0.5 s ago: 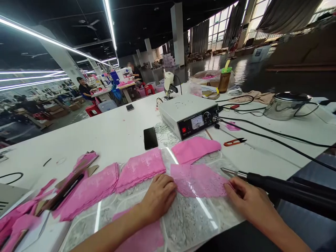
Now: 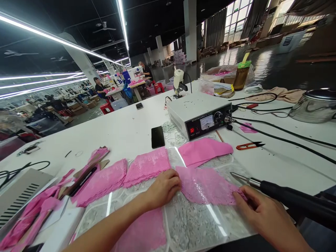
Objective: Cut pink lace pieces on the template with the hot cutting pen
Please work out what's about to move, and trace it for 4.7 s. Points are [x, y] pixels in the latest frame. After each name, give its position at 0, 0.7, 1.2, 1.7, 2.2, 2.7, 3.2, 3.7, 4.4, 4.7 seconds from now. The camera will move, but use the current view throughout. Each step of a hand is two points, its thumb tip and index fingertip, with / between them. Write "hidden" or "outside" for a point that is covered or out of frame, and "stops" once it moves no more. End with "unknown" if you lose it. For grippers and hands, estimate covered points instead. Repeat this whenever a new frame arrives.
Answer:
pink lace piece: [207, 185] [206, 195] [203, 198] [203, 198] [203, 198] [203, 198] [203, 198] [203, 198] hidden hidden
plain pink mesh piece: [204, 150] [204, 150] [204, 150] [204, 149] [201, 155] [204, 192] [206, 194] [206, 192] [174, 210] [125, 234]
left hand: [178, 187]/[180, 191] [178, 210]/[180, 216] [192, 158]/[190, 156] [192, 156]/[192, 152] [184, 170]/[182, 174] [185, 204]/[186, 212] [187, 195]/[185, 188] [186, 187]/[189, 191] [157, 186]/[158, 191] [113, 202]/[130, 213]
right hand: [234, 192]/[244, 206] [243, 203]/[241, 197] [209, 159]/[205, 160] [203, 157]/[199, 156] [214, 168]/[208, 166] [231, 200]/[222, 199] [238, 203]/[227, 198] [231, 200]/[214, 185] [158, 203]/[162, 201] [127, 219]/[122, 209]

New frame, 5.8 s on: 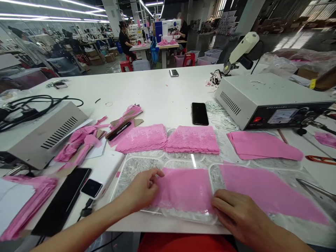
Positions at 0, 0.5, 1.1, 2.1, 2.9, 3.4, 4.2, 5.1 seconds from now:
pink lace piece: hidden hidden hidden [275, 201] [273, 194] [270, 191] hidden hidden
plain pink mesh piece: [265, 190] [265, 190] [265, 190] [268, 187] [255, 183] [251, 182] [261, 186] [261, 186]
plain pink mesh piece: [184, 188] [181, 190] [200, 165] stops
left hand: [155, 189]/[164, 179] [146, 188]/[158, 179] [167, 189]/[174, 175] [237, 188]/[235, 192] [236, 187]/[235, 191] [236, 194]/[239, 194] [263, 199]/[287, 189] [264, 199]/[284, 186]
right hand: [220, 204]/[217, 214] [218, 207]/[215, 218] [217, 188]/[206, 183] [328, 212]/[317, 202] [331, 205]/[318, 208] [328, 197]/[317, 202] outside/[325, 199] outside

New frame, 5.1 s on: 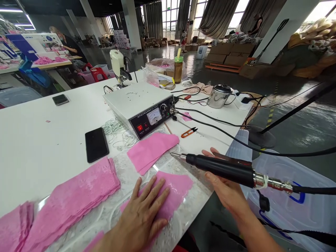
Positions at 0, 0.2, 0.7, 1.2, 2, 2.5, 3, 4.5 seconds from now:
black hot cutting pen: [224, 170] [224, 168] [273, 173] [266, 173] [269, 174] [238, 197] [204, 221] [195, 236]
left hand: [166, 216]/[171, 190] [166, 217]/[171, 190] [167, 215]/[171, 190] [166, 215]/[172, 190] [168, 219]/[171, 191] [151, 228]/[157, 204] [149, 247]/[150, 212] [149, 242]/[151, 209]
right hand: [205, 172]/[207, 156] [208, 159]/[212, 147] [261, 166]/[252, 160] [248, 168]/[242, 163] [253, 170]/[250, 166] unknown

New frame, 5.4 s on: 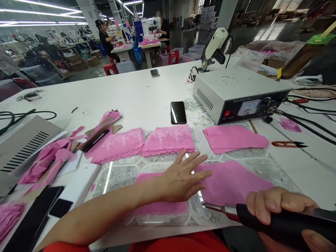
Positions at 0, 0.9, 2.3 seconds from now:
black hot cutting pen: [291, 228] [260, 221] [261, 220]
left hand: [206, 188]/[210, 176] [157, 210]/[169, 203] [171, 227]/[181, 208]
right hand: [306, 226]/[286, 212] [259, 214]/[244, 201] [261, 217]/[244, 202]

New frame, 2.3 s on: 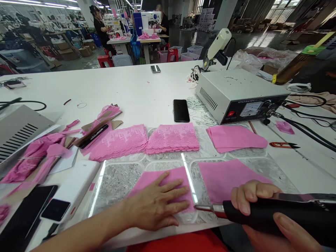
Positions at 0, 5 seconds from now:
left hand: [179, 226]/[188, 206] [139, 202]/[144, 186]

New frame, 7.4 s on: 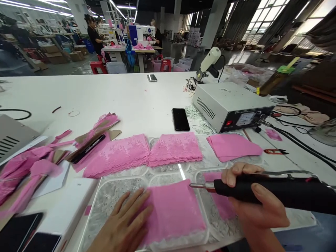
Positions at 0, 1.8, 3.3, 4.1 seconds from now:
black hot cutting pen: [270, 191] [211, 188] [184, 180] [177, 197]
left hand: [143, 222]/[155, 208] [154, 239]/[155, 209] [155, 246]/[156, 212] outside/[132, 245]
right hand: [252, 183]/[247, 174] [203, 182]/[202, 174] [169, 175]/[169, 171] [165, 190]/[165, 183]

